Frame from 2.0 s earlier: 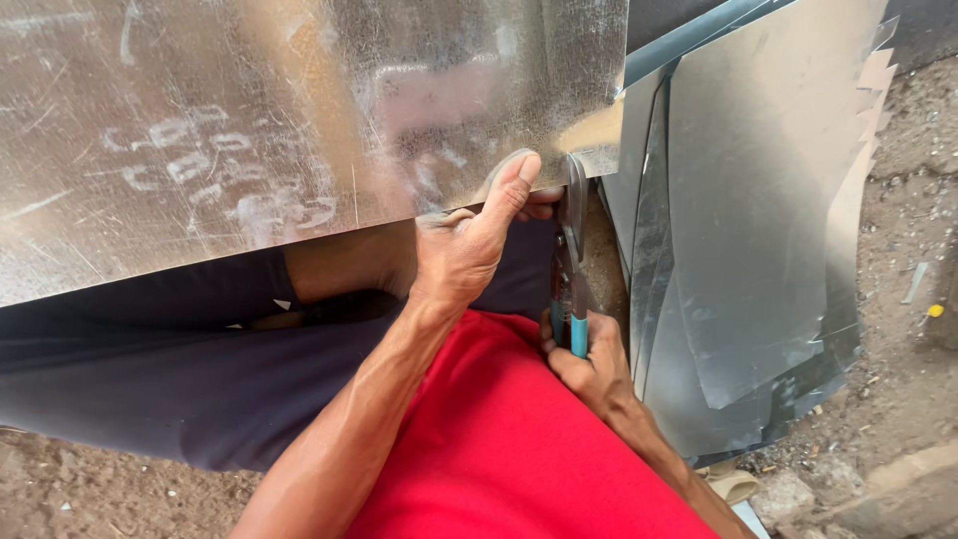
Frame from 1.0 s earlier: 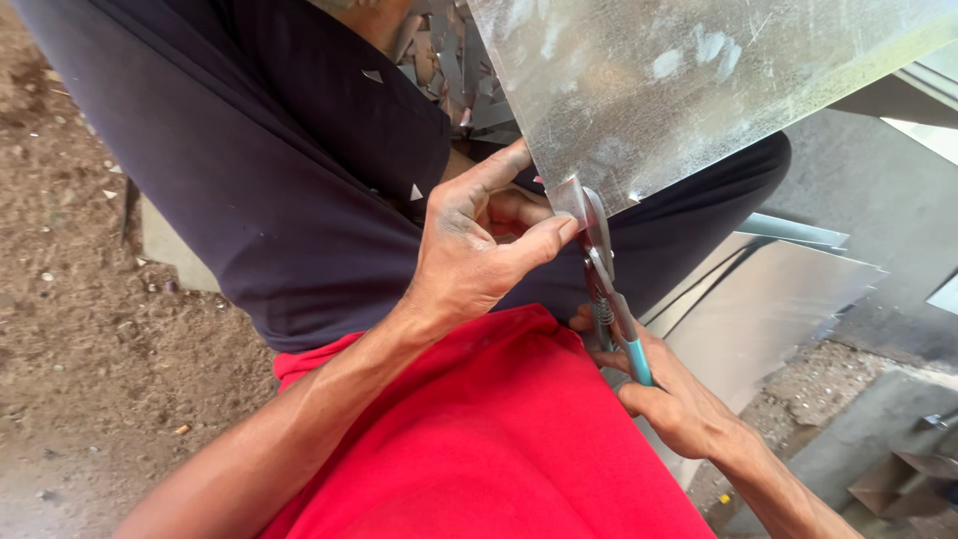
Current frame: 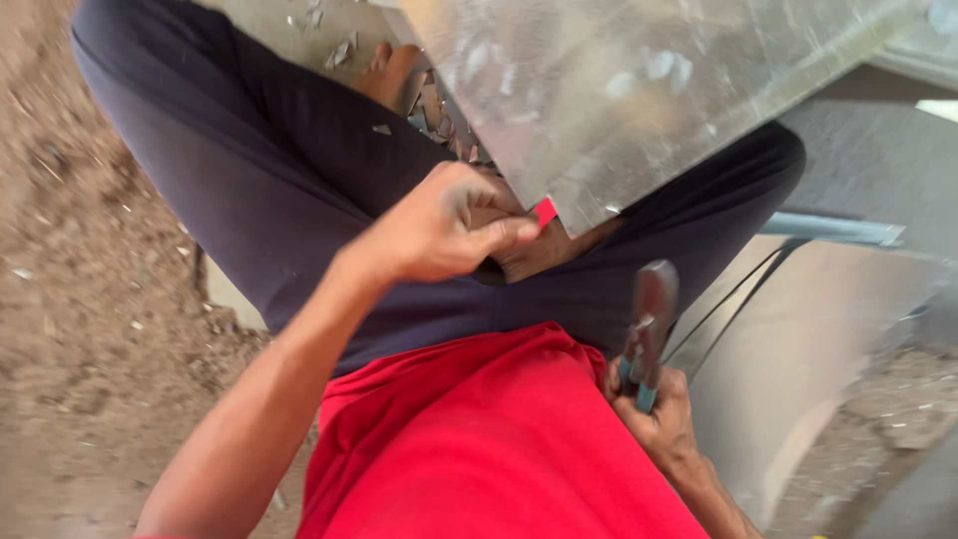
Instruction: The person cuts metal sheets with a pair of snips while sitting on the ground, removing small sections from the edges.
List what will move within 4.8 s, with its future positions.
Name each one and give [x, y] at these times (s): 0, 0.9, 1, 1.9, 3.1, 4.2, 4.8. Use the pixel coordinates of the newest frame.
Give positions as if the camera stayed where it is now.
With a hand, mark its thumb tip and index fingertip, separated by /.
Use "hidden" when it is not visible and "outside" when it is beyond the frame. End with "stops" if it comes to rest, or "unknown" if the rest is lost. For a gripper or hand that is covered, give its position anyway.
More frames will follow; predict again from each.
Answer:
tin snips with teal handles: [647, 332] [683, 324] [685, 323] [638, 316] [517, 221] [603, 266] [647, 285]
galvanized metal sheet: [629, 82] [631, 78] [619, 74] [600, 42] outside [481, 41] [562, 112]
left hand: [520, 239]/[506, 228] [726, 255]/[728, 244] [721, 260]/[716, 248] [665, 233]/[668, 217] [441, 129]/[447, 113] [499, 122]/[520, 134] [668, 196]/[662, 175]
right hand: [625, 393]/[615, 386] [633, 393]/[623, 363] [629, 377]/[620, 362] [609, 377]/[607, 373] [525, 328]/[495, 281] [606, 354]/[579, 321] [612, 374]/[599, 301]

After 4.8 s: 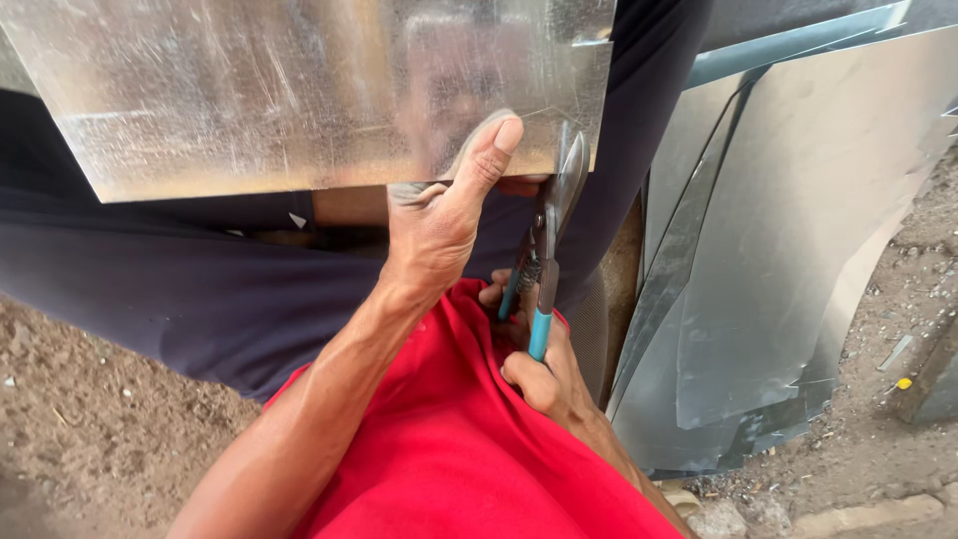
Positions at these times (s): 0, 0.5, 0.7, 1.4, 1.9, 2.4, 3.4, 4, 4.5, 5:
tin snips with teal handles: [545, 247] [554, 244] [559, 249] [556, 259] [533, 260] [544, 238] [418, 209] [399, 232] [428, 223] [572, 244]
galvanized metal sheet: [322, 90] [340, 107] [350, 95] [330, 90] outside [189, 2] [121, 54] [211, 50] [249, 30] outside
left hand: [504, 147]/[502, 116] [520, 167]/[517, 137] [530, 175]/[528, 148] [530, 188]/[532, 166] [332, 163]/[302, 141] [266, 224]/[282, 178] [178, 247]/[153, 175] [244, 206]/[207, 141] [266, 211]/[250, 157] [315, 129]/[277, 89]
right hand: [518, 368]/[498, 280] [521, 350]/[507, 315] [520, 338]/[509, 314] [528, 312]/[519, 292] [565, 342]/[565, 328] [545, 329]/[524, 316] [472, 286]/[469, 275] [431, 368]/[405, 268] [455, 329]/[442, 311] [572, 351]/[553, 330]

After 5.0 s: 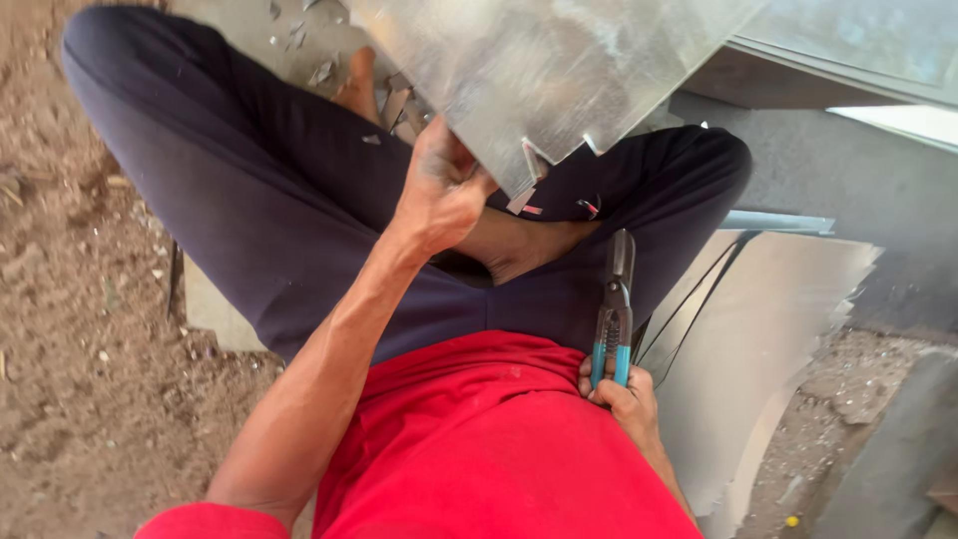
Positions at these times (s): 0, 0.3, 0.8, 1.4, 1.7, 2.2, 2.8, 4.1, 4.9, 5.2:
tin snips with teal handles: [615, 307] [606, 300] [602, 301] [608, 305] [601, 311] [659, 334] [698, 364] [628, 352] [584, 355] [563, 306]
galvanized metal sheet: [546, 67] [518, 43] [487, 22] [479, 14] [478, 12] outside outside [520, 149] [641, 183] [705, 173]
left hand: [516, 162]/[512, 130] [538, 191]/[514, 166] [528, 169]/[509, 155] [515, 179]/[525, 170] [501, 173]/[506, 139] [473, 159]/[485, 157] [499, 179]/[508, 152] [662, 267]/[656, 258] [498, 211]/[498, 198] [546, 232]/[524, 213]
right hand: [600, 394]/[584, 376] [601, 386]/[582, 371] [596, 384]/[577, 371] [604, 388]/[585, 376] [596, 392]/[578, 379] [607, 395]/[602, 378] [628, 400]/[625, 381] [592, 418]/[584, 390] [590, 442]/[565, 389] [578, 400]/[552, 350]

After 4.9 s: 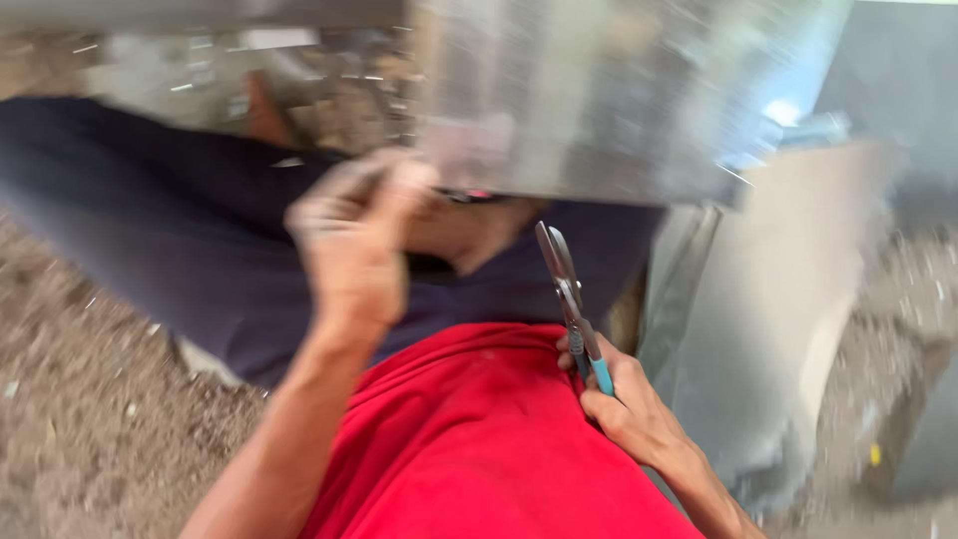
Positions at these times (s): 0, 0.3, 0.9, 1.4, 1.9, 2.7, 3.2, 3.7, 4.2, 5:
tin snips with teal handles: [573, 307] [532, 261] [516, 293] [520, 305] [486, 298] [466, 259] [531, 249] [523, 254] [360, 240] [561, 236]
galvanized metal sheet: [614, 97] [680, 66] outside outside hidden [813, 256] [754, 280] stops
galvanized metal sheet: outside outside outside outside outside outside outside outside [55, 11] outside
left hand: [411, 178]/[408, 163] [470, 188]/[444, 172] [487, 85]/[499, 86] [750, 129]/[729, 96] unknown
right hand: [589, 398]/[561, 345] [560, 360]/[531, 310] [559, 371]/[544, 352] [520, 365]/[518, 358] [493, 374]/[502, 380] [493, 338]/[486, 335] [534, 334]/[528, 326] [553, 325]/[539, 325] [428, 310]/[423, 278] [589, 307]/[587, 302]

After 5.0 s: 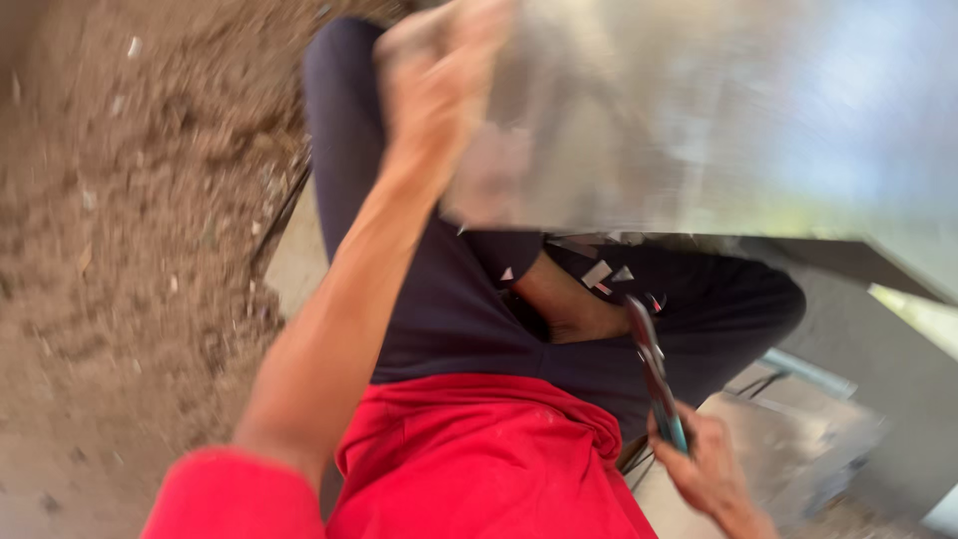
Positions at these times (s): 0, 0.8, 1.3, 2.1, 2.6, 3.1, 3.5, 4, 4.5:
tin snips with teal handles: [657, 374] [687, 360] [669, 368] [716, 420] [719, 416] [667, 435] [607, 345] [605, 341] [607, 331]
galvanized metal sheet: [704, 120] [865, 274] [851, 296] [750, 248] [741, 255] [760, 227] [709, 196] [685, 191] [702, 186]
left hand: [484, 29]/[472, 34] [728, 270]/[726, 276] [728, 199]/[699, 216] [787, 349]/[771, 334] [781, 354]/[770, 341] [645, 213]/[627, 210] [590, 270]/[595, 264] [584, 259]/[589, 266] [587, 271]/[588, 279]
right hand: [657, 440]/[654, 435] [656, 439]/[637, 412] [645, 433]/[630, 421] [681, 478]/[663, 428] [675, 467]/[664, 452] [657, 490]/[642, 467] [610, 435]/[579, 366] [604, 426]/[588, 394] [607, 406]/[593, 386]

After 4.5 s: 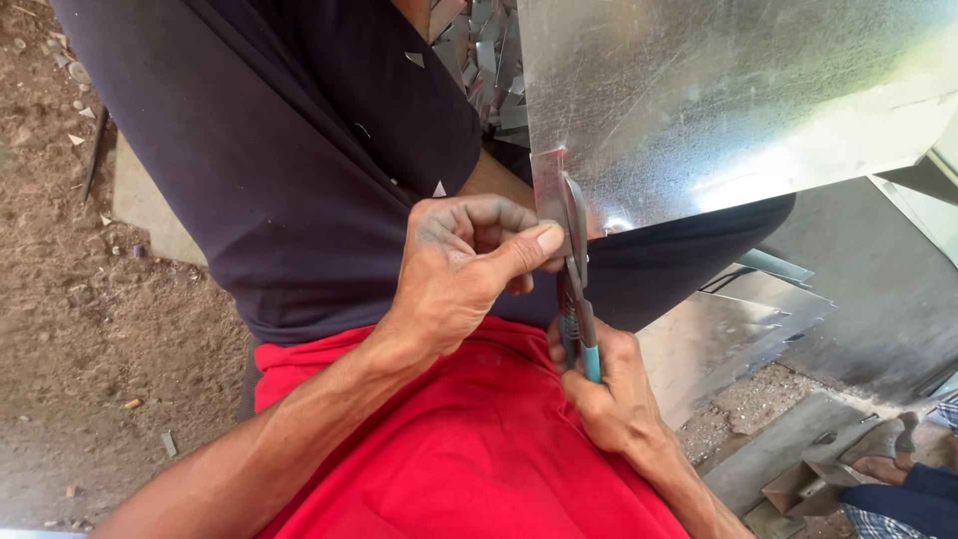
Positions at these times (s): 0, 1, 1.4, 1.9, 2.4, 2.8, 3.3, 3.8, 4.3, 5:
tin snips with teal handles: [575, 281] [604, 326] [680, 356] [704, 337] [702, 329] [688, 331] [683, 336] [668, 336] [600, 355] [648, 350]
galvanized metal sheet: [733, 102] [784, 102] [848, 113] [762, 115] [703, 115] [720, 126] [732, 118] [694, 122] [748, 124] [774, 129]
left hand: [551, 232]/[552, 237] [527, 157]/[559, 129] [756, 178]/[774, 107] [771, 286]/[750, 242] [719, 278]/[702, 255] [747, 283]/[735, 260] [764, 301]/[754, 266] [741, 298]/[730, 267] [784, 270]/[758, 254] [595, 231]/[635, 186]
right hand: [571, 375]/[556, 347] [593, 394]/[588, 383] [612, 406]/[603, 385] [653, 406]/[651, 328] [654, 404]/[641, 355] [632, 403]/[620, 367] [634, 425]/[631, 344] [626, 404]/[616, 388] [580, 416]/[567, 402] [656, 443]/[626, 376]

